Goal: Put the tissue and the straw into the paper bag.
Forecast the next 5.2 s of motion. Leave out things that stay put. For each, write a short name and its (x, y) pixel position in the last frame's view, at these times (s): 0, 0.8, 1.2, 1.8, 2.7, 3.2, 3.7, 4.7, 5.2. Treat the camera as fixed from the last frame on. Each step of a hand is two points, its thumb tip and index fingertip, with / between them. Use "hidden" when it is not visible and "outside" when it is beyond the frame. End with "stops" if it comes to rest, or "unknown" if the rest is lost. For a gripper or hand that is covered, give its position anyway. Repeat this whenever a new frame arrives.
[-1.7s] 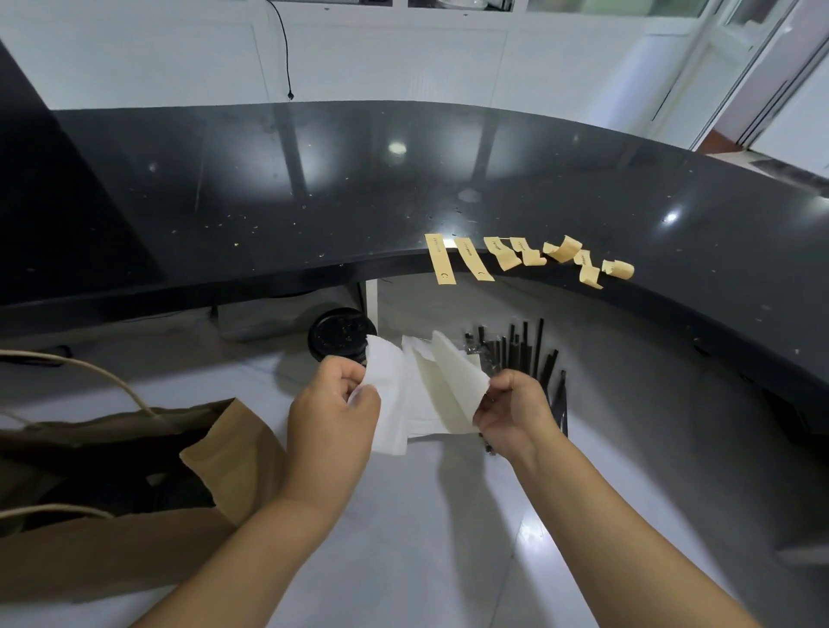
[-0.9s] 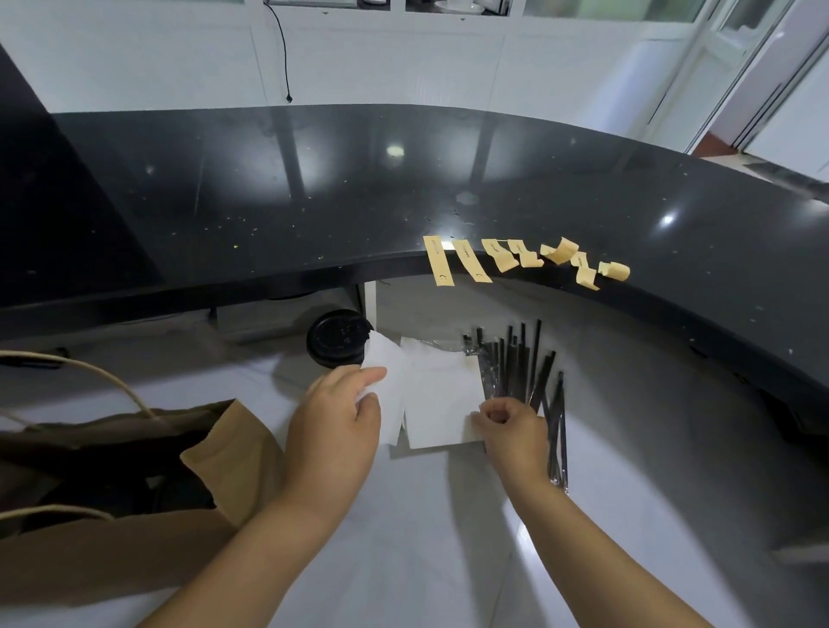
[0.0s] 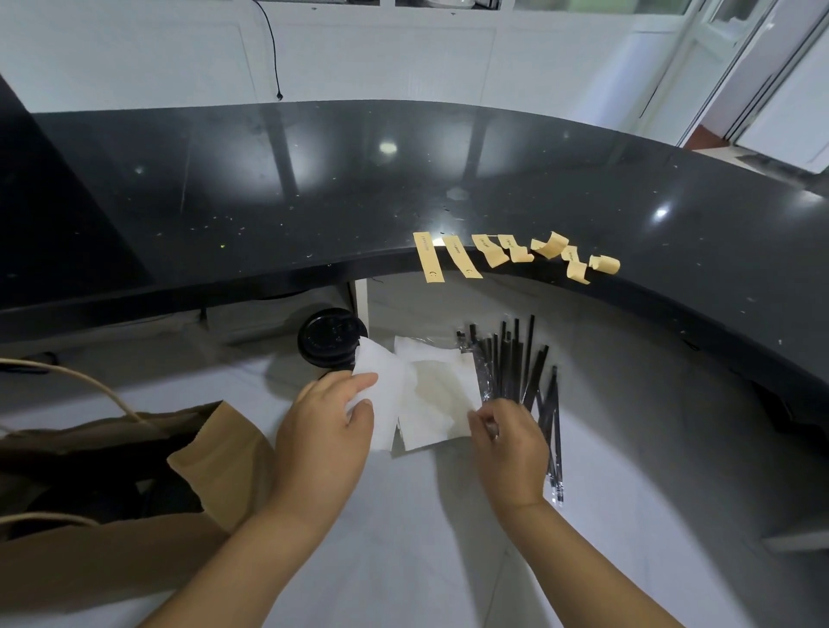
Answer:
white paper tissues: (385, 392) (418, 380) (389, 411) (286, 432) outside (84, 516) (314, 577) stops
pair of wrapped black straws: (553, 430) (553, 430) (553, 430) hidden hidden hidden hidden (532, 438) (543, 450)
brown paper bag with handles: (127, 509) (127, 509) (127, 509) (127, 509) (127, 509) (133, 543) (148, 531) (297, 574) (357, 569)
left hand: (361, 402)/(375, 369) (407, 400)/(414, 383) (378, 396)/(392, 403) (210, 421)/(183, 317) outside outside outside outside/(202, 476) outside/(309, 465)
right hand: (475, 420)/(482, 429) (418, 416)/(421, 425) (420, 425)/(409, 416) (316, 416)/(334, 387) outside (109, 479)/(118, 470) (289, 373)/(279, 383) (516, 480)/(540, 482) (536, 499)/(536, 513)

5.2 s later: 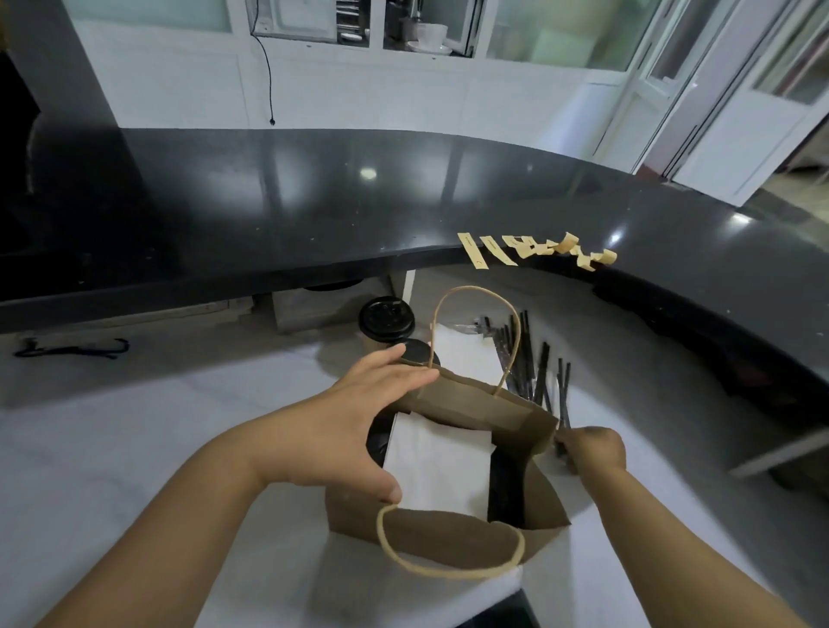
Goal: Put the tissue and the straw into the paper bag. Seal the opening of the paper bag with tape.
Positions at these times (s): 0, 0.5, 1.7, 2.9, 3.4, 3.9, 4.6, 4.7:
pair of wrapped black straws: (563, 401) (567, 374) (433, 454) hidden hidden hidden hidden hidden
brown paper bag with handles: (443, 482) (441, 484) (434, 486) (438, 488) (465, 463) stops
left hand: (407, 496)/(452, 367) (401, 502)/(442, 372) (373, 471)/(377, 331) (385, 483)/(390, 427) (412, 438)/(422, 397) (418, 428)/(419, 404) stops
right hand: (558, 443)/(559, 454) (561, 412)/(565, 426) (488, 434)/(467, 428) (508, 487)/(505, 443) (531, 450)/(531, 427) (510, 291)/(505, 289) (549, 241)/(550, 243) (551, 235)/(553, 239)

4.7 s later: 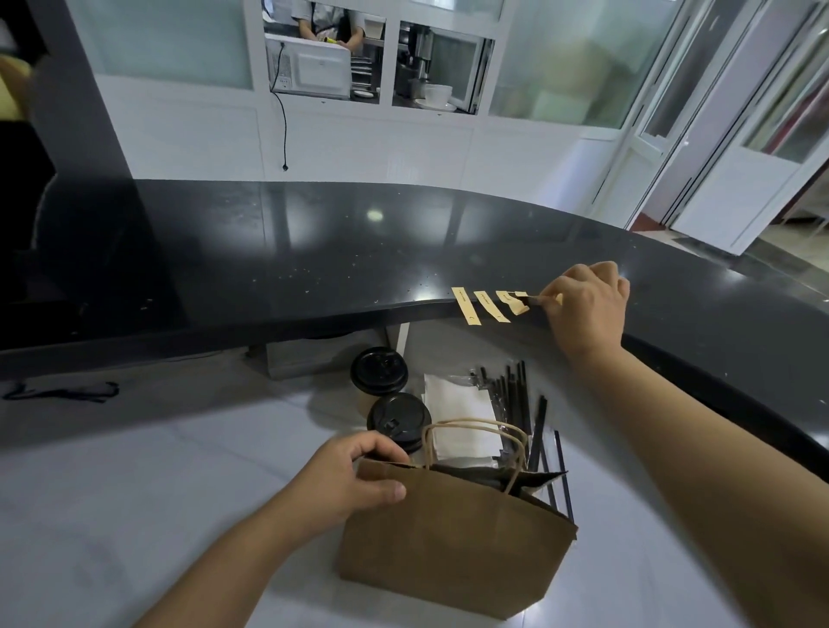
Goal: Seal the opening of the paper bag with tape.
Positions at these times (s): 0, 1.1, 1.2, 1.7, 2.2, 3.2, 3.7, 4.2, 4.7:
brown paper bag with handles: (455, 533) (431, 549) (426, 550) (421, 553) (416, 555) (418, 557) (421, 556) (424, 556) (432, 562)
tan tape strip: (531, 298) (389, 468) (385, 472) (380, 474) (383, 475) (378, 490) (386, 493) (387, 497) (387, 514)
left hand: (403, 492)/(406, 469) (382, 505)/(392, 481) (387, 510)/(392, 479) (364, 509)/(367, 460) (366, 507)/(393, 471) (375, 487)/(406, 480) (377, 487)/(404, 480) (379, 488)/(405, 480) (402, 491)/(404, 490)
right hand: (544, 294)/(546, 299) (392, 486)/(397, 484) (386, 494)/(391, 486) (377, 501)/(384, 498) (380, 502)/(384, 498) (378, 498)/(383, 502) (383, 502)/(391, 518) (377, 535)/(389, 505) (446, 548)/(456, 554)

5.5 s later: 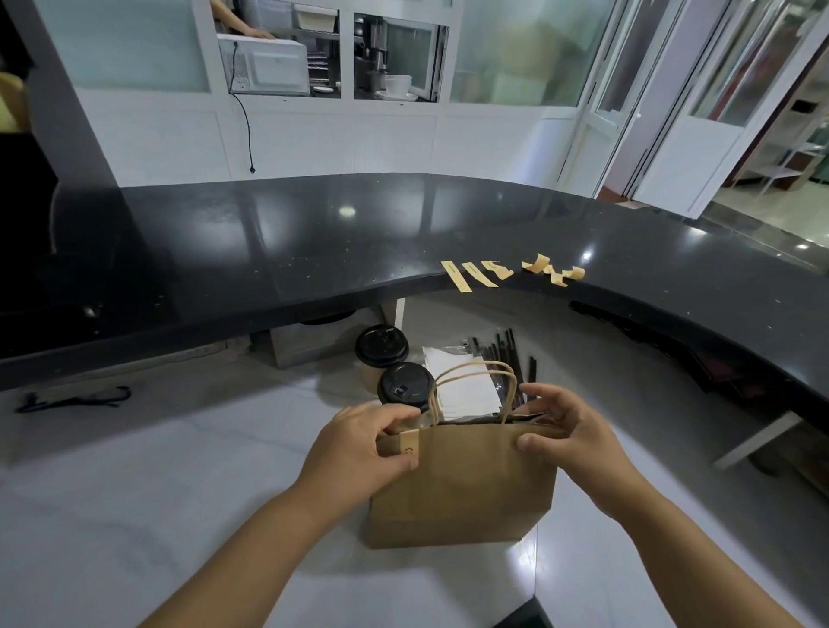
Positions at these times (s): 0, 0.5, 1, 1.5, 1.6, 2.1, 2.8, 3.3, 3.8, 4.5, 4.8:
brown paper bag with handles: (462, 482) (449, 475) (466, 473) (455, 469) (454, 470) (461, 467) stops
tan tape strip: (409, 444) (393, 434) stops
tan tape strip: (536, 264) (536, 264) (536, 264) (536, 264) (536, 264) (536, 264) (540, 262) (515, 335) (511, 394) (509, 401) (510, 409)
left hand: (417, 458)/(426, 406) (400, 441)/(400, 396) (477, 442)/(468, 433) (522, 420)/(511, 373) (523, 420)/(512, 377) (515, 416)/(514, 396) (514, 405)/(513, 388) (512, 417)/(513, 400) (504, 419)/(499, 416) (501, 415)/(502, 401) (503, 407)/(510, 389)
right hand: (515, 441)/(519, 390) (507, 447)/(506, 418) (507, 446)/(507, 417) (534, 438)/(515, 411) (528, 436)/(515, 414) (569, 318)/(561, 311) (547, 252)/(548, 256) (515, 335)/(518, 338) (508, 390)/(517, 395) (507, 401)/(514, 410) (509, 410)/(506, 406)

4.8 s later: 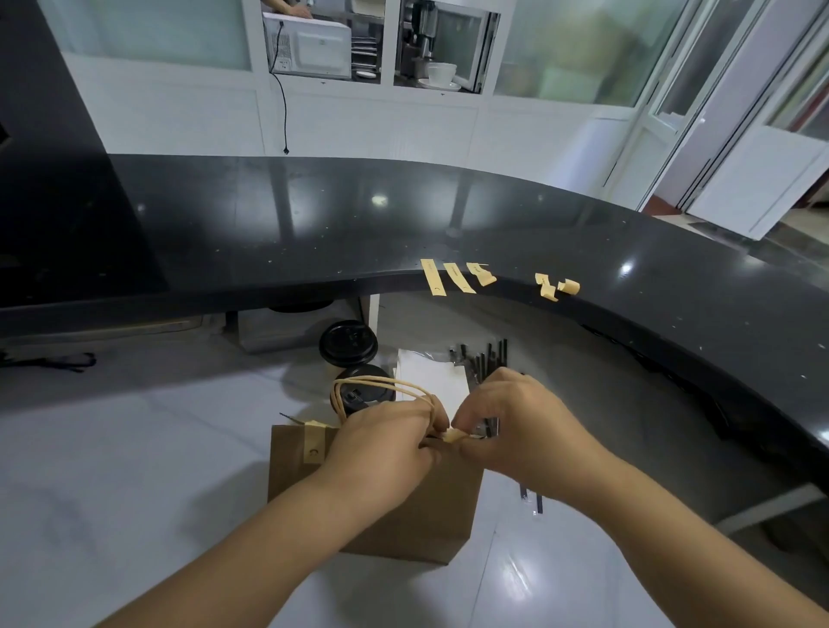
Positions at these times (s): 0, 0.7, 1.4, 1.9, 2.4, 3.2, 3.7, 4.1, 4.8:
brown paper bag with handles: (377, 493) (375, 493) (375, 495) (375, 494) (379, 496) (375, 491) (357, 496) (356, 495) (363, 514)
tan tape strip: (452, 436) (449, 454) (450, 458) (449, 457) (451, 457) (453, 460) (442, 460) (441, 461) (449, 470)
left hand: (441, 433)/(454, 413) (438, 427)/(452, 428) (453, 428)/(447, 435) (437, 446)/(460, 392) (443, 443)/(456, 388) (406, 476)/(438, 411) (306, 442)/(306, 379) (318, 461)/(330, 414) (309, 475)/(327, 437)
right hand: (444, 439)/(444, 433) (455, 441)/(458, 442) (455, 439)/(454, 439) (443, 462)/(444, 451) (437, 466)/(440, 454) (447, 472)/(453, 449) (433, 471)/(432, 450) (429, 471)/(427, 457) (431, 512)/(474, 438)

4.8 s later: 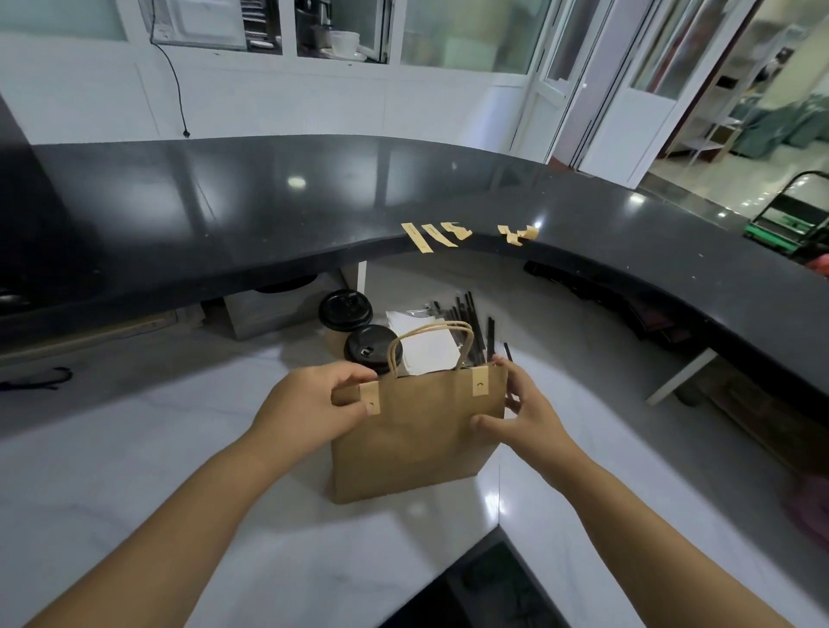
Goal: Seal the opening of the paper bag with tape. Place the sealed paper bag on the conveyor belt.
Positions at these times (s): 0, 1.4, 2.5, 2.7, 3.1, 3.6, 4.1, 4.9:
brown paper bag with handles: (418, 431) (462, 481) outside outside hidden hidden hidden outside
tan tape strip: (370, 398) (461, 471) outside outside hidden hidden hidden hidden
tan tape strip: (481, 381) (505, 387) outside outside hidden hidden hidden hidden
left hand: (371, 408)/(378, 376) (435, 477)/(447, 447) outside outside unknown
right hand: (469, 419)/(488, 358) (488, 501)/(481, 480) outside outside unknown

